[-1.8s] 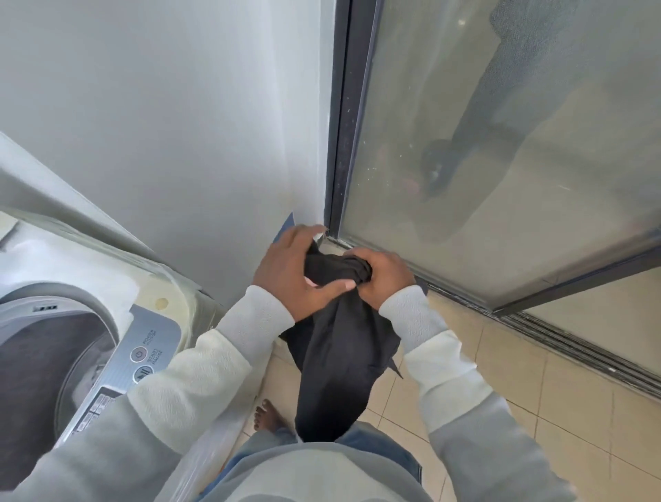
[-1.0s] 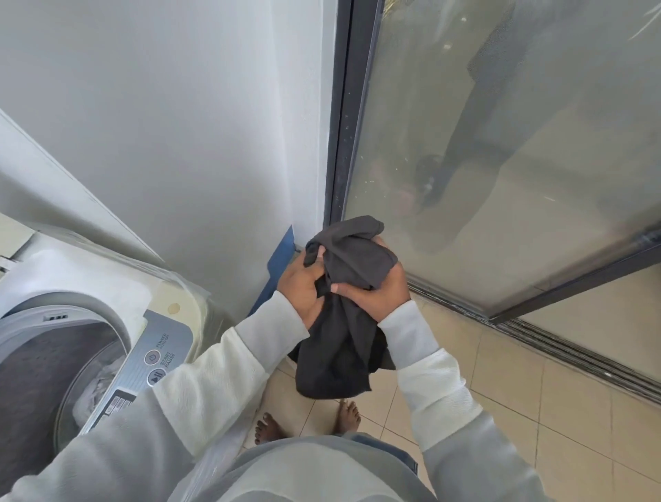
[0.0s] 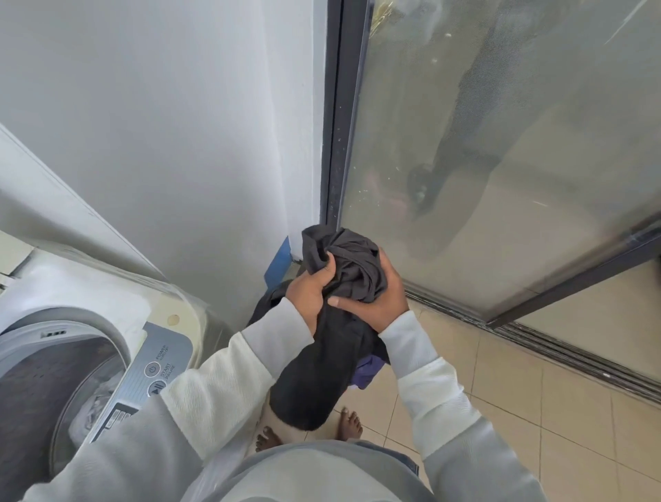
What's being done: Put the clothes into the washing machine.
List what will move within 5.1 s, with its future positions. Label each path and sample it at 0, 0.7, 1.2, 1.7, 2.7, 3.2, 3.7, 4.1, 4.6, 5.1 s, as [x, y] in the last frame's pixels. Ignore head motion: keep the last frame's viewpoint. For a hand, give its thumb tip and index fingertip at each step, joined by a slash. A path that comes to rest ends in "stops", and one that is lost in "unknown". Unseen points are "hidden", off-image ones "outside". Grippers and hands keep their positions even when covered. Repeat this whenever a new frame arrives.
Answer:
dark grey button shirt: [339, 305] [359, 307] [338, 305] [343, 305] [353, 301] [345, 289] [345, 274] [355, 263] [354, 274] [356, 267]
left hand: [340, 248]/[345, 253] [356, 297]/[347, 243] [354, 266]/[336, 235] [333, 278]/[335, 245] [341, 297]/[344, 250] [345, 289]/[345, 261] [336, 291]/[328, 249] [341, 298]/[334, 244] [343, 294]/[333, 237] [353, 284]/[340, 232]
right hand: [328, 305]/[352, 253] [347, 283]/[344, 233] [330, 305]/[348, 239] [329, 289]/[328, 240] [336, 305]/[340, 233] [340, 298]/[357, 244] [338, 303]/[348, 217] [349, 288]/[363, 260] [345, 285]/[358, 207] [355, 278]/[377, 240]

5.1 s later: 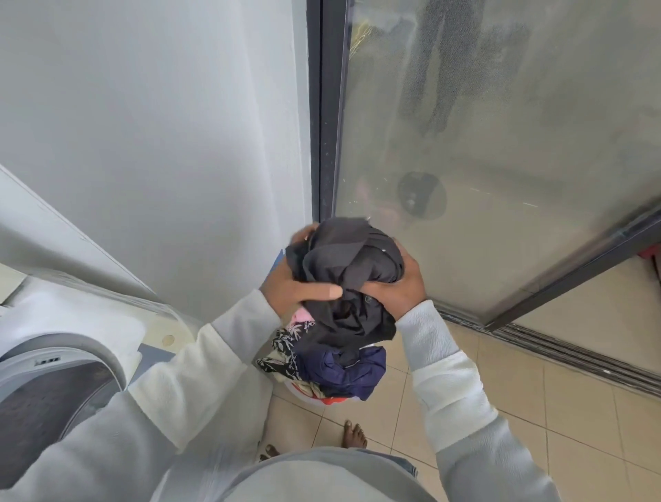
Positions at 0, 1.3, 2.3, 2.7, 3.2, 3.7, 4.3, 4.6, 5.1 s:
dark grey button shirt: [346, 277] [323, 245] [201, 276] outside outside outside hidden hidden hidden
navy purple garment: [339, 371] [339, 371] [339, 371] [339, 371] [339, 371] [339, 371] [339, 371] [325, 346] [330, 349]
left hand: [342, 295]/[328, 244] [324, 262]/[298, 209] [86, 298]/[123, 275] outside outside outside [323, 357]/[296, 312] [322, 394]/[311, 347] [328, 370]/[319, 329]
right hand: [345, 288]/[364, 250] [328, 267]/[349, 186] [220, 226]/[197, 245] outside outside/[1, 434] outside/[20, 373] [307, 330]/[316, 309] [327, 364]/[329, 360] [331, 348]/[330, 347]

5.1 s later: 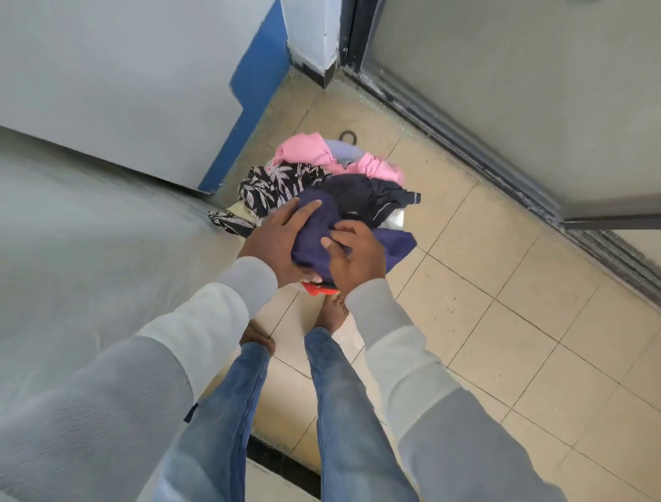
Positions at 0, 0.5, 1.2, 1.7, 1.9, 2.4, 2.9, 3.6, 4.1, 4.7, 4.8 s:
navy purple garment: [328, 236] [337, 278] hidden hidden hidden hidden hidden hidden hidden outside outside
left hand: [316, 274]/[315, 199] [293, 244]/[307, 205] unknown
right hand: [329, 240]/[328, 236] [368, 268]/[401, 158] unknown

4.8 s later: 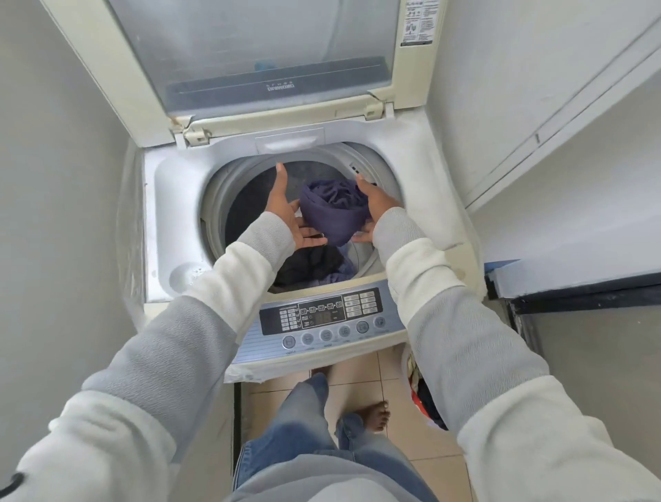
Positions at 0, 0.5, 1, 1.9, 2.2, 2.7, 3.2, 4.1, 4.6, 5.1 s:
navy purple garment: [335, 209] [369, 256] stops
black garment with white piping: [431, 404] [431, 404] [431, 404] [466, 381] [488, 398] [541, 431] [589, 450] [648, 486] [629, 463] [616, 457]
left hand: [284, 161]/[323, 199] [329, 165]/[343, 207] [575, 352]/[580, 299] [438, 386]/[457, 371] [466, 397]/[486, 363] [565, 435]/[568, 404] outside/[615, 383] outside outside outside
right hand: [351, 171]/[355, 200] [396, 172]/[387, 188] [563, 321]/[597, 308] [452, 388]/[455, 383] [485, 404]/[484, 398] [624, 455]/[648, 457] [615, 498]/outside outside outside outside

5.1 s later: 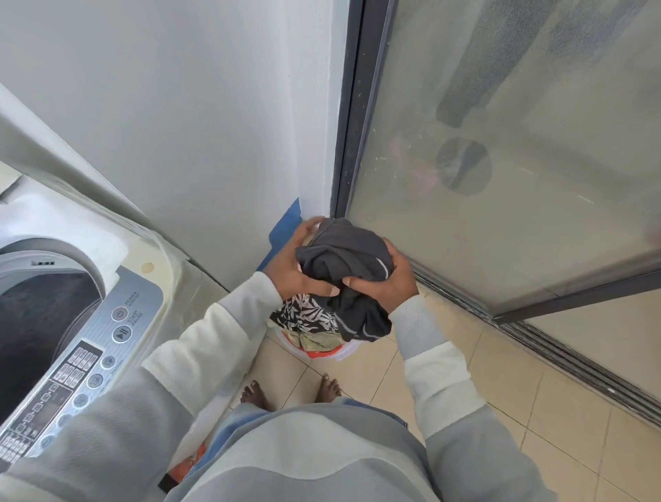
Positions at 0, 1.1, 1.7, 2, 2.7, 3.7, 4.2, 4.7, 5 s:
black garment with white piping: [349, 271] [322, 248] [194, 222] [49, 262] [77, 334] [77, 334] hidden hidden hidden
left hand: [345, 293]/[327, 223] [326, 245]/[314, 213] [93, 205]/[144, 202] outside outside [268, 286]/[269, 251] [307, 320]/[309, 300] [320, 332]/[307, 295] [325, 316]/[321, 281]
right hand: [342, 282]/[360, 240] [310, 254]/[324, 217] [177, 189]/[192, 196] outside/[17, 238] outside/[35, 291] [282, 278]/[297, 256] [324, 324]/[328, 310] [332, 317]/[333, 314] [317, 306]/[321, 302]

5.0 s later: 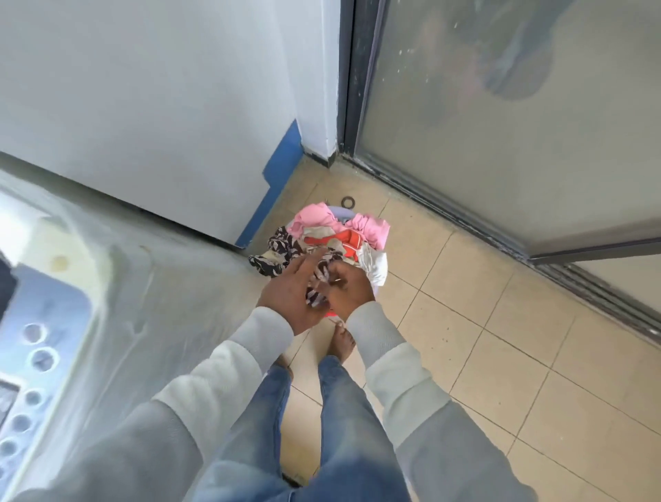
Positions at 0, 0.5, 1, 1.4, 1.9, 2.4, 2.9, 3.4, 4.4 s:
black and white leaf-print garment: [315, 274] [338, 255] [349, 206] [363, 206] [362, 195] [368, 194] [364, 200] [359, 193] [274, 181]
left hand: [330, 299]/[322, 250] [336, 229]/[325, 247] [324, 262]/[341, 234] [390, 262]/[390, 236] [340, 246]/[343, 202] [359, 297]/[347, 147] [337, 260]/[336, 198] [353, 313]/[344, 166] [173, 283]/[167, 150]
right hand: [318, 284]/[324, 282] [298, 334]/[331, 240] [337, 309]/[373, 195] [343, 271]/[392, 189] [360, 306]/[398, 163] [354, 279]/[398, 190] [369, 325]/[394, 186] [363, 282]/[382, 194] [155, 233]/[187, 148]

